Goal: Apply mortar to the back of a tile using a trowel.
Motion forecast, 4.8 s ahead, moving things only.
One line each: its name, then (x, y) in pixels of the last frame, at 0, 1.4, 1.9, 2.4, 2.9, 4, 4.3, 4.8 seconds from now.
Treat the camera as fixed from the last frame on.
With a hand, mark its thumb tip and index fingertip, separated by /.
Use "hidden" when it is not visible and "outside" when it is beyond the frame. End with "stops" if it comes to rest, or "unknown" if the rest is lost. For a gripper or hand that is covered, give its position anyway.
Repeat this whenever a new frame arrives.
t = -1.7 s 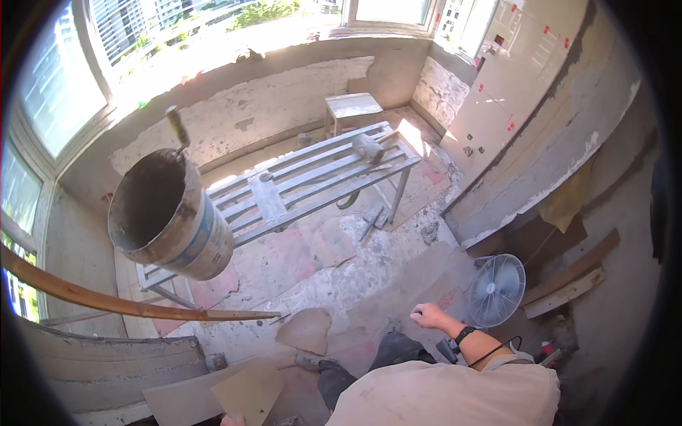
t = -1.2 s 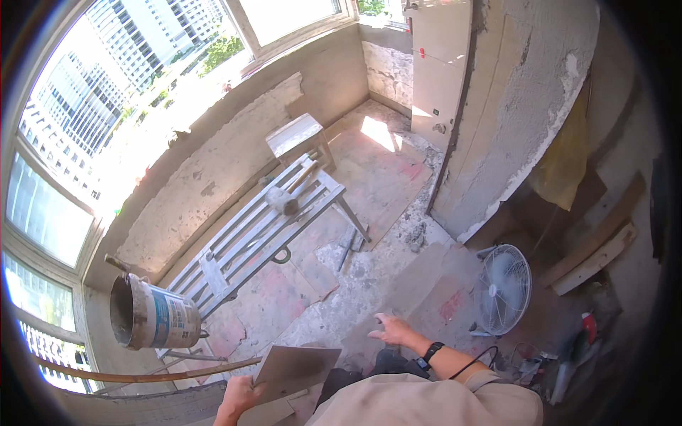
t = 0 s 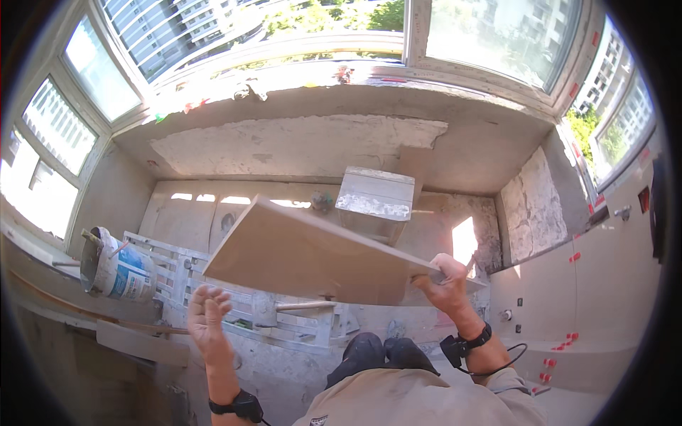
long beige tile: (325, 259) (234, 47) (96, 154) (46, 315) hidden hidden hidden hidden
left hand: (209, 299)/(207, 284) (261, 125)/(265, 143) (176, 111)/(175, 143) (93, 263)/(105, 256) unknown
right hand: (410, 276)/(428, 272) (285, 24)/(295, 33) (165, 75)/(165, 88) (41, 193)/(48, 189) unknown

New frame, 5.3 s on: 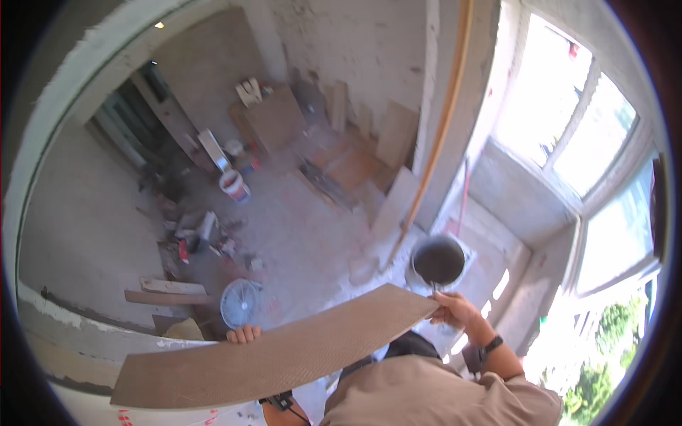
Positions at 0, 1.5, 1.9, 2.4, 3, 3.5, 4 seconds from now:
long beige tile: (282, 357) (388, 302) (387, 344) (392, 330) (394, 322) (403, 319) (403, 319)
white and blue mortar bucket: (438, 265) (438, 265) (438, 265) (438, 265) (438, 265) (435, 265) (446, 290)
metal trowel: (434, 286) (434, 286) (434, 286) (434, 286) (434, 286) (434, 289) (454, 300)
left hand: (236, 343)/(242, 346) (303, 201)/(318, 208) (324, 271)/(325, 279) (342, 280)/(342, 283) (347, 278)/(345, 280) (408, 244)/(415, 245) (434, 289)/(440, 272)
right hand: (438, 289)/(423, 299) (490, 372)/(477, 385) (463, 395)/(457, 408) (446, 368)/(447, 378) (440, 357)/(446, 365) (436, 304)/(439, 300) (453, 320)/(458, 317)

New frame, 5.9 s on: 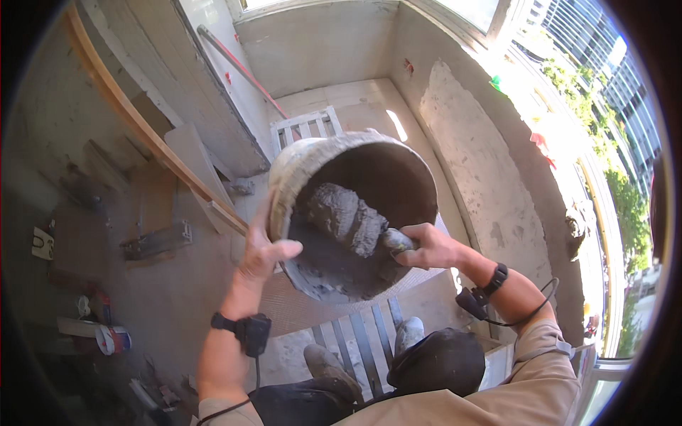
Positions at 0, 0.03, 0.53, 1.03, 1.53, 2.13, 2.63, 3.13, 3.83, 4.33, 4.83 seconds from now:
white and blue mortar bucket: (352, 213) (347, 211) (318, 182) (339, 202) (351, 209) (351, 208) (360, 196) (361, 209) (357, 221) stops
metal trowel: (362, 226) (369, 226) (401, 268) (406, 178) (350, 281) (383, 207) (312, 198) (306, 203) hidden hidden hidden
left hand: (300, 245)/(291, 181) (286, 235)/(281, 173) (251, 205)/(247, 161) (305, 236)/(288, 176) (312, 240)/(295, 183) (303, 242)/(288, 184) (308, 227)/(295, 172) (312, 251)/(299, 191) (328, 266)/(313, 202) (323, 271)/(305, 208) (336, 279)/(323, 219)
right hand: (399, 257)/(398, 251) (411, 256)/(411, 250) (437, 280)/(433, 270) (440, 212)/(442, 188) (368, 286)/(371, 303) (406, 236)/(403, 234) (343, 230)/(343, 227) (316, 223)/(313, 221) (337, 236)/(331, 230) (358, 233)/(357, 229) (365, 225)/(365, 225)

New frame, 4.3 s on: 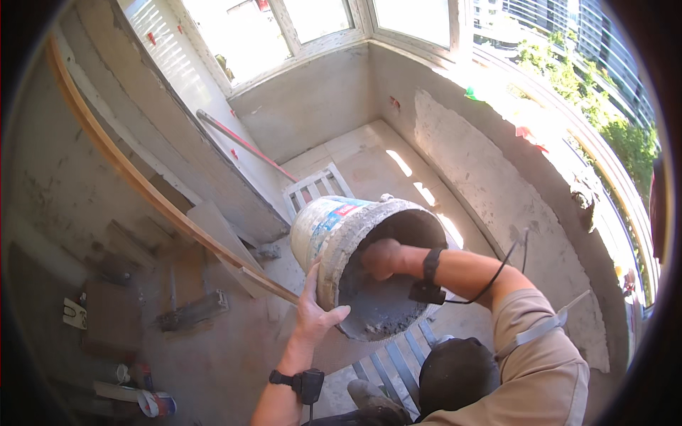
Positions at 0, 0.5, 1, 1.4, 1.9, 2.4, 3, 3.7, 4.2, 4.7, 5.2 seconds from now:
white and blue mortar bucket: (368, 261) (370, 262) (372, 260) (366, 259) (353, 239) (351, 242) (373, 254) (370, 262) (371, 263) stops
metal trowel: hidden hidden hidden (367, 280) (367, 344) (409, 293) hidden hidden hidden hidden (366, 291)
left hand: (344, 308)/(320, 257) (357, 312)/(337, 264) (366, 310)/(343, 264) (334, 302)/(314, 252) (304, 259)/(293, 218) (306, 277)/(287, 233) (349, 304)/(330, 249) (351, 308)/(332, 258) (358, 309)/(341, 260) (359, 315)/(335, 261) (360, 308)/(336, 261)
right hand: (376, 271)/(374, 268) (383, 262)/(383, 262) (364, 295)/(366, 291) (394, 296)/(395, 288) (402, 334)/(396, 324) (450, 303)/(445, 288) (330, 276)/(322, 271) (372, 287)/(363, 281) (385, 268)/(384, 265) (381, 271)/(382, 270) (376, 304)/(379, 302)

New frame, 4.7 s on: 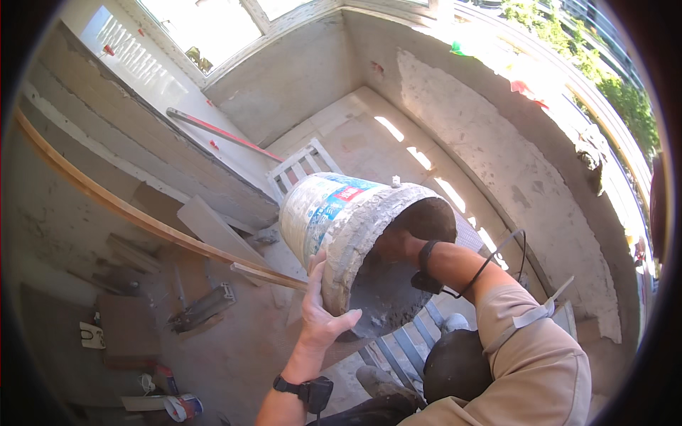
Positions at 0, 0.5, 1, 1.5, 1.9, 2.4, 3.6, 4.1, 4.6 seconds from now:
white and blue mortar bucket: (368, 248) (369, 246) (327, 232) (331, 235) (366, 243) (367, 241) (292, 179) (282, 188) (282, 188)
metal trowel: hidden (366, 276) (438, 273) (440, 276) hidden hidden (400, 297) (414, 272) (282, 182)
left hand: (358, 309)/(324, 252) (357, 304)/(325, 252) (268, 267)/(258, 221) (276, 268)/(259, 224) (354, 289)/(324, 238) (364, 304)/(329, 253) (241, 213)/(241, 201) (242, 241)/(247, 239) (242, 285)/(251, 280)
right hand: (380, 249)/(381, 247) (378, 288)/(381, 285) (487, 265)/(484, 250) (480, 273)/(474, 260) (403, 223)/(398, 216) (367, 278)/(367, 277) (433, 301)/(438, 294) (443, 291)/(448, 276) (335, 205)/(337, 186)

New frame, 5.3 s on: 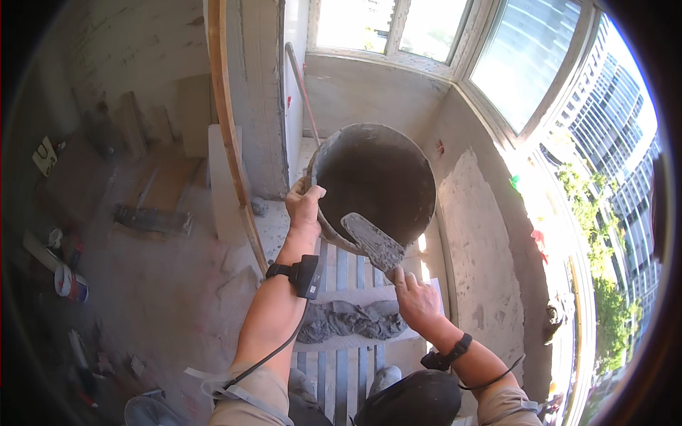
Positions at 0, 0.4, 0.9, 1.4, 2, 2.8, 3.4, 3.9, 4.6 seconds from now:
white and blue mortar bucket: (371, 189) (394, 198) (396, 209) (402, 228) (375, 180) (346, 181) stops
metal trowel: (377, 245) (454, 269) (438, 302) (418, 293) (375, 326) (420, 324) (401, 328) (395, 326) (349, 334)
left hand: (321, 187)/(320, 175) (350, 188)/(346, 171) (349, 197)/(349, 176) (362, 221)/(354, 191) (330, 166)/(327, 156) (230, 312)/(224, 311) (230, 340)/(226, 340) (230, 344)/(226, 344) (237, 347)/(221, 338)
right hand: (403, 292)/(400, 265) (447, 318)/(454, 295) (459, 322)/(451, 340) (442, 293)/(448, 312) (402, 348)/(409, 340) (424, 344)/(433, 344) (414, 337)/(405, 349) (409, 335)/(401, 349) (368, 343)/(376, 351)

